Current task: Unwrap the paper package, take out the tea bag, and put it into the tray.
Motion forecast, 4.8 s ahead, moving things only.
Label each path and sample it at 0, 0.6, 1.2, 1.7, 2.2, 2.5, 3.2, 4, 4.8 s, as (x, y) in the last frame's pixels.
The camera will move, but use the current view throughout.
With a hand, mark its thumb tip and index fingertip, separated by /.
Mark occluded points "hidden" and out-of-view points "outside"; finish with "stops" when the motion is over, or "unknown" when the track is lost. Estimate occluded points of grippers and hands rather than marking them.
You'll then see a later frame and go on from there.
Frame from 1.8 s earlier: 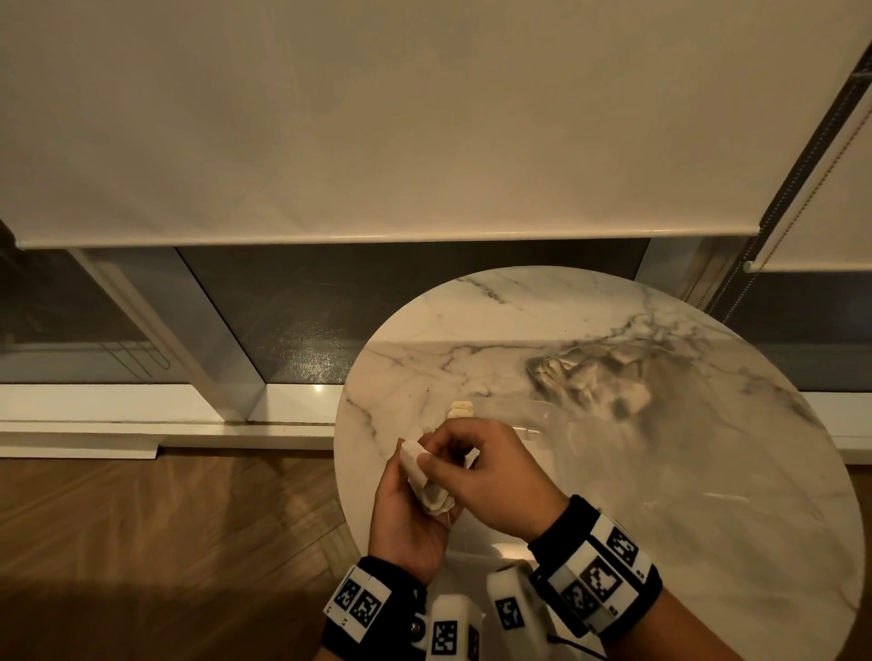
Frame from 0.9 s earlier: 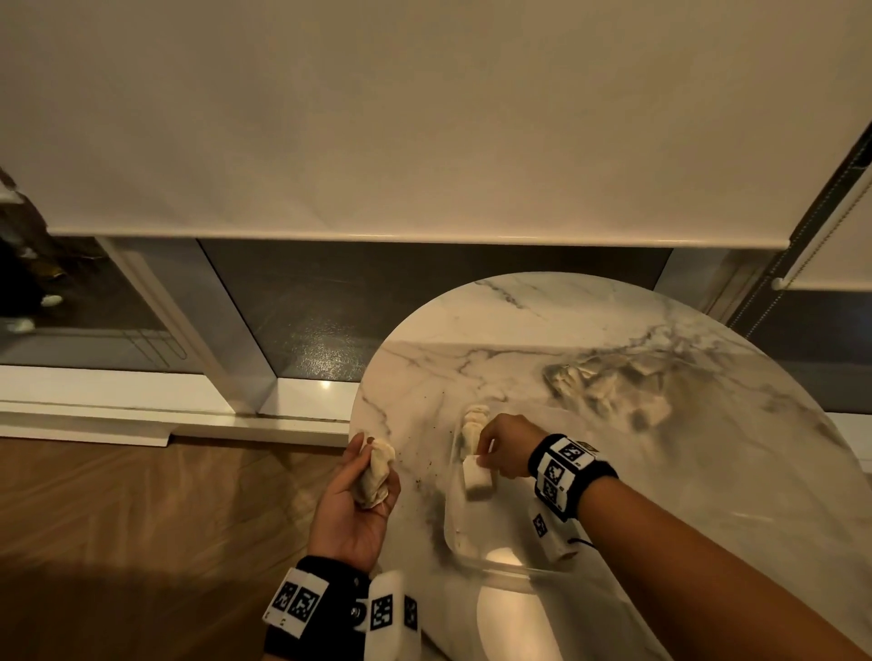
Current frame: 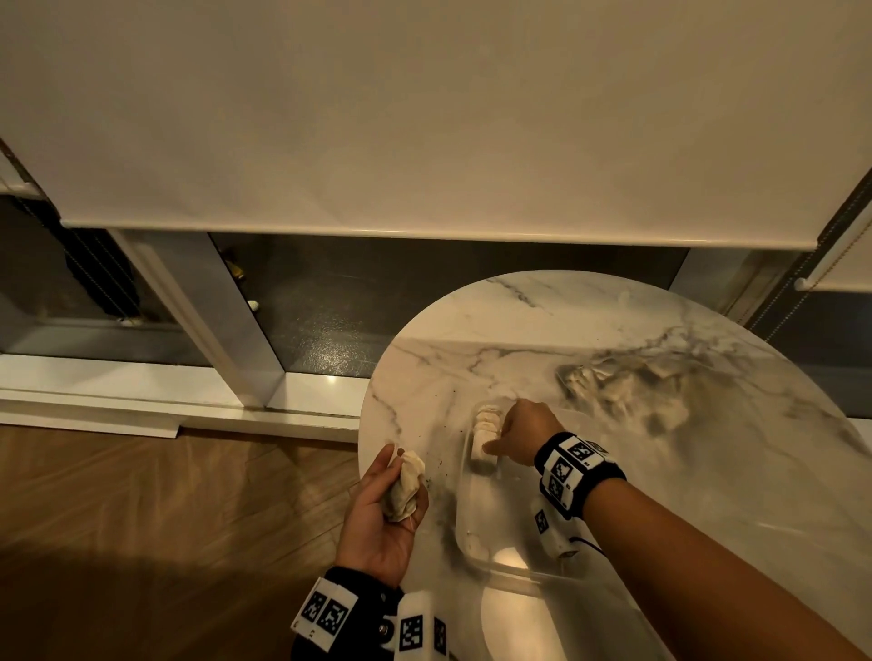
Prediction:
bunch of white tea bags: (405, 487) (416, 485) (458, 482) (452, 480) (441, 483) (442, 485) (432, 491) (414, 492) (426, 496)
white tea bag: hidden hidden (466, 459) (471, 461) (491, 440) (526, 415) (508, 444) (484, 464) (483, 463)
left hand: (400, 467)/(400, 445) (415, 464)/(414, 443) (451, 455)/(453, 435) (462, 461)/(447, 431) (443, 467)/(434, 442) (443, 468)/(437, 445) (434, 473)/(428, 452) (416, 477)/(408, 457) (426, 481)/(419, 463)
right hand: (485, 451)/(505, 446) (486, 469)/(507, 453) (461, 466)/(488, 479) (467, 483)/(479, 452) (501, 452)/(507, 446) (525, 422)/(524, 386) (508, 445)/(510, 441) (498, 461)/(495, 458) (486, 474)/(505, 468)

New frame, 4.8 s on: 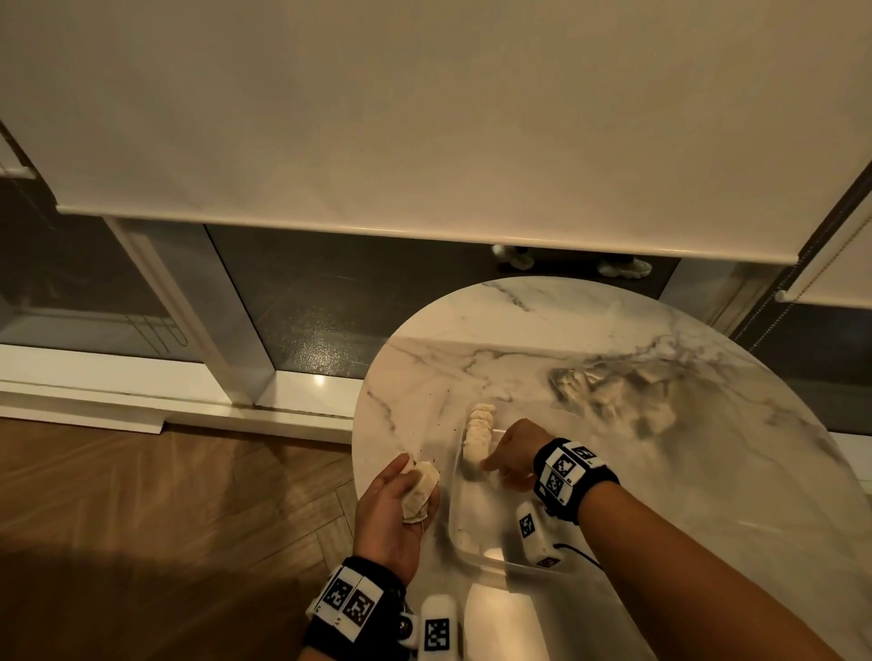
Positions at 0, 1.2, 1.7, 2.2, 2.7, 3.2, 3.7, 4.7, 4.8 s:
bunch of white tea bags: (420, 491) (458, 498) (449, 498) (442, 491) (423, 480) (392, 478) (395, 480) (382, 485) (382, 486)
white tea bag: hidden (470, 481) (465, 480) (481, 480) (499, 469) (535, 450) (510, 459) (472, 473) (472, 473)
left hand: (420, 476)/(414, 458) (465, 480)/(455, 446) (450, 473)/(451, 444) (459, 472)/(443, 438) (425, 469)/(416, 445) (391, 467)/(384, 448) (393, 468)/(384, 450) (379, 473)/(374, 452) (381, 473)/(375, 452)
right hand: (479, 472)/(497, 466) (477, 472)/(490, 470) (482, 463)/(491, 467) (480, 469)/(482, 442) (503, 458)/(495, 450) (530, 435)/(523, 419) (500, 470)/(499, 459) (482, 467)/(485, 457) (482, 467)/(485, 457)

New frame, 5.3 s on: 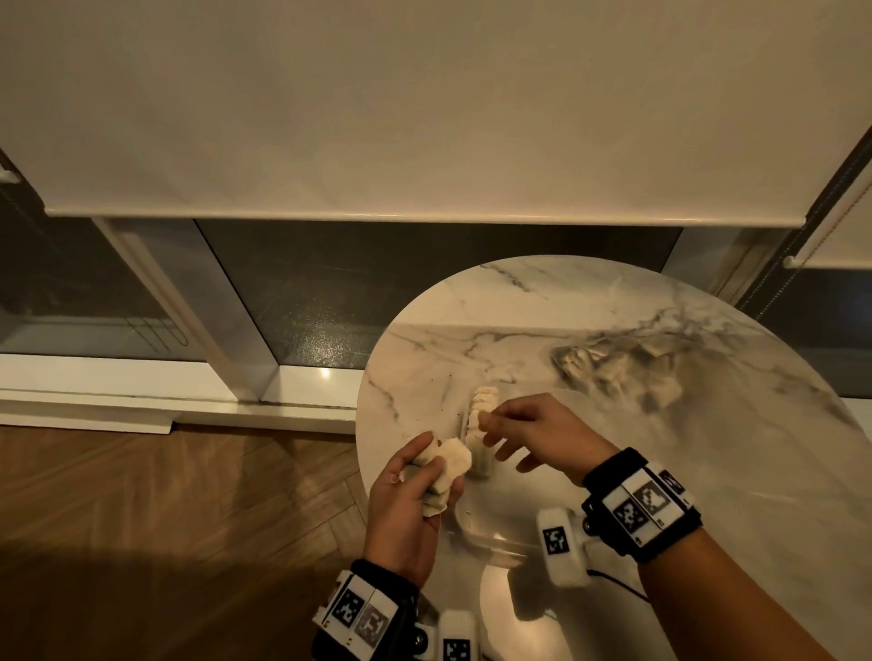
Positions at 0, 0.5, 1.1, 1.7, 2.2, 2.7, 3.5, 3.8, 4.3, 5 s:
bunch of white tea bags: (436, 484) (459, 486) (441, 486) (417, 489) (417, 489) (422, 492) (476, 504) (481, 511) (453, 513) (436, 524)
white tea bag: (451, 458) (478, 461) (484, 436) (479, 466) (478, 470) (477, 469) hidden hidden hidden hidden
white tea bag: hidden hidden hidden hidden hidden hidden (484, 464) (491, 462) (496, 436) (482, 481)
left hand: (441, 462)/(433, 436) (472, 461)/(462, 434) (444, 462)/(437, 439) (422, 469)/(415, 446) (422, 470)/(415, 447) (426, 469)/(419, 446) (480, 464)/(464, 433) (488, 472)/(479, 443) (463, 468)/(457, 455) (452, 498)/(438, 481)
right hand: (480, 415)/(481, 431) (487, 456)/(495, 455) (496, 426)/(501, 426) (488, 450)/(488, 447) (488, 452)/(487, 449) (491, 447)/(497, 445) (485, 436)/(483, 454) (495, 440)/(494, 447) (508, 420)/(508, 427) (488, 467)/(491, 465)

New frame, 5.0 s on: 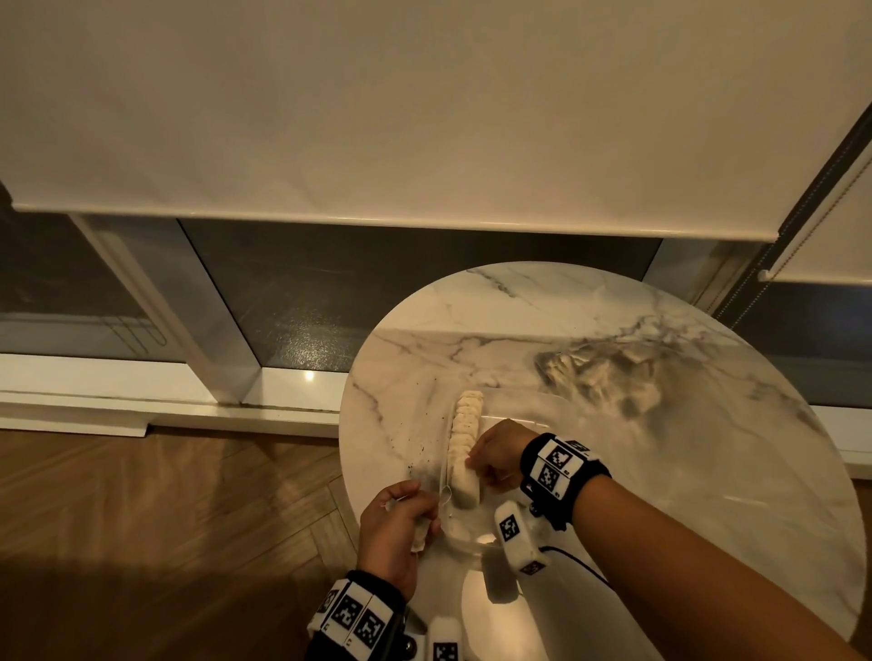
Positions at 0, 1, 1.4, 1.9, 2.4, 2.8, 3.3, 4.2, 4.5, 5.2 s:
bunch of white tea bags: (418, 529) (418, 530) (411, 496) (433, 492) hidden hidden hidden hidden hidden hidden
white tea bag: hidden hidden (410, 485) (433, 476) (450, 458) (458, 456) (464, 467) (459, 500) (452, 494) (454, 450)
white tea bag: hidden hidden (412, 512) (435, 506) (438, 503) hidden hidden hidden hidden hidden
left hand: (435, 502)/(421, 485) (433, 502)/(423, 485) (404, 449)/(423, 441) (414, 449)/(441, 432) (432, 450)/(453, 437) (435, 451)/(438, 441) (447, 454)/(451, 444) (439, 495)/(430, 483) (446, 492)/(437, 488) (454, 461)/(461, 461)
right hand: (471, 471)/(473, 469) (474, 466)/(481, 465) (477, 429)/(480, 433) (453, 496)/(440, 475) (464, 453)/(462, 456) (471, 463)/(466, 440) (471, 462)/(466, 456) (455, 492)/(460, 473) (452, 474)/(451, 466) (463, 447)/(461, 443)

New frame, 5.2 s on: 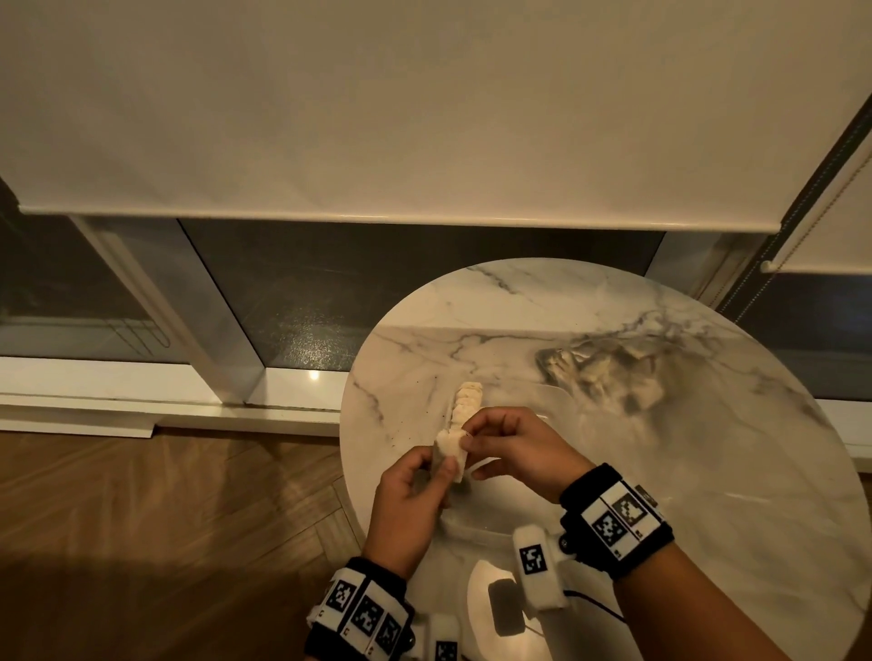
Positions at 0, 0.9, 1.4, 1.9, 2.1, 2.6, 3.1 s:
white tea bag: (451, 448) (460, 490) (454, 488) (454, 488) hidden hidden hidden
white tea bag: hidden hidden hidden hidden (395, 490) (425, 476) (468, 477)
left hand: (452, 459)/(459, 459) (437, 491)/(430, 479) (438, 493)/(429, 481) (398, 472)/(407, 463) (390, 466)/(396, 435) (399, 445)/(414, 416) (452, 495)/(440, 476)
right hand: (460, 445)/(459, 441) (457, 473)/(457, 473) (461, 460)/(467, 446) (460, 426)/(463, 431) (452, 441)/(455, 460) (433, 486)/(438, 483) (477, 466)/(476, 467)

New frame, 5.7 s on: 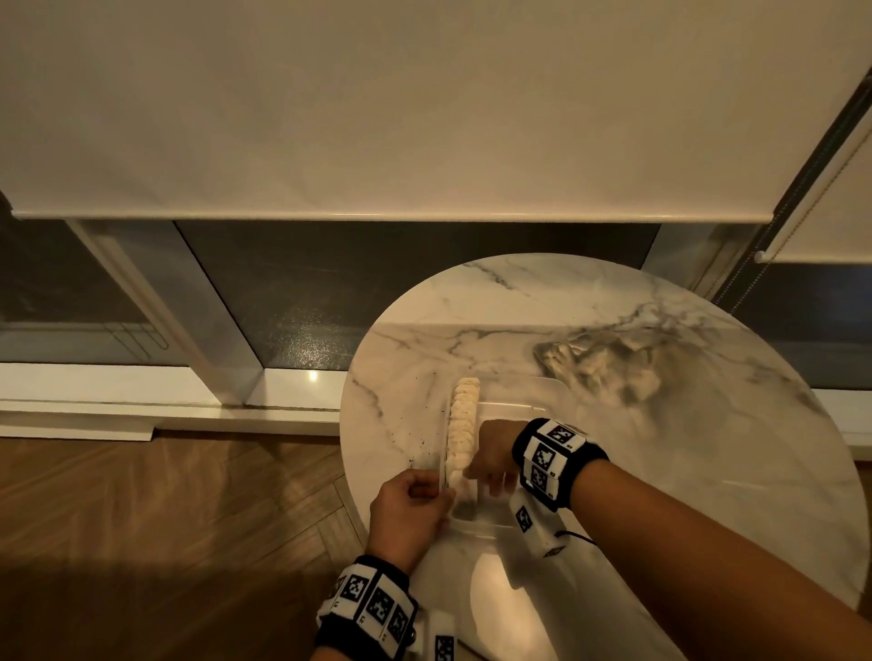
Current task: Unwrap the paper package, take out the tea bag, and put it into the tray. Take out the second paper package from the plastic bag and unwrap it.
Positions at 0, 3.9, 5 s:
white tea bag: (465, 493) (485, 494) (485, 494)
clear plastic bag: (643, 414) (673, 429) (681, 432)
left hand: (454, 488)/(442, 477) (677, 486)/(679, 440) (650, 390)/(654, 411)
right hand: (469, 474)/(484, 480) (645, 431)/(661, 447) (779, 501)/(758, 471)

